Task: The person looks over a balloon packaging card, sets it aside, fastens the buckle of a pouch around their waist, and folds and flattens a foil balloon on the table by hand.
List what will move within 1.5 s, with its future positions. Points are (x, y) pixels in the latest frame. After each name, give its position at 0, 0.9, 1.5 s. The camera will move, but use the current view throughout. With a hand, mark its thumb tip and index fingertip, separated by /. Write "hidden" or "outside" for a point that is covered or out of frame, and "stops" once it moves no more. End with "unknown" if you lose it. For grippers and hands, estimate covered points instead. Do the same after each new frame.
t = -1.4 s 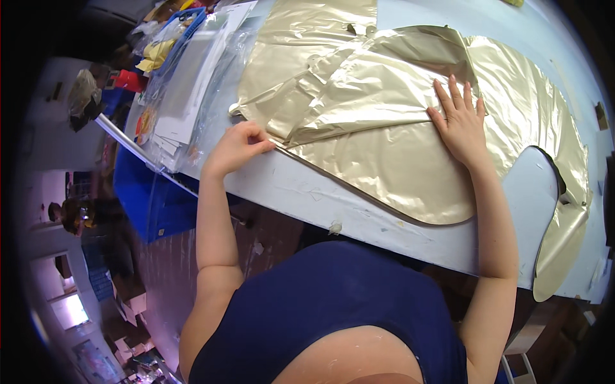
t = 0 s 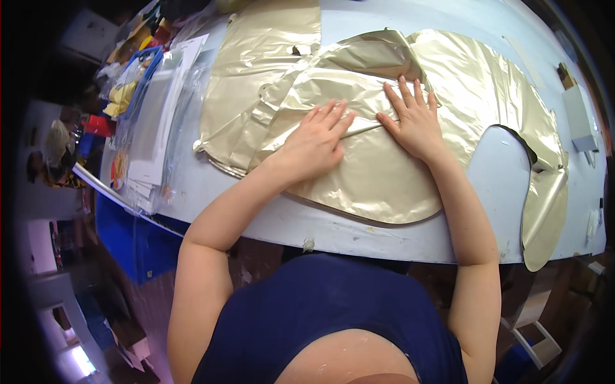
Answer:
gold foil balloon: (344, 96) (347, 95) (327, 93)
left hand: (339, 142)/(355, 113) (270, 137)/(289, 115) (179, 154)/(179, 145)
right hand: (380, 114)/(390, 84) (315, 149)/(307, 113) (317, 136)/(298, 122)

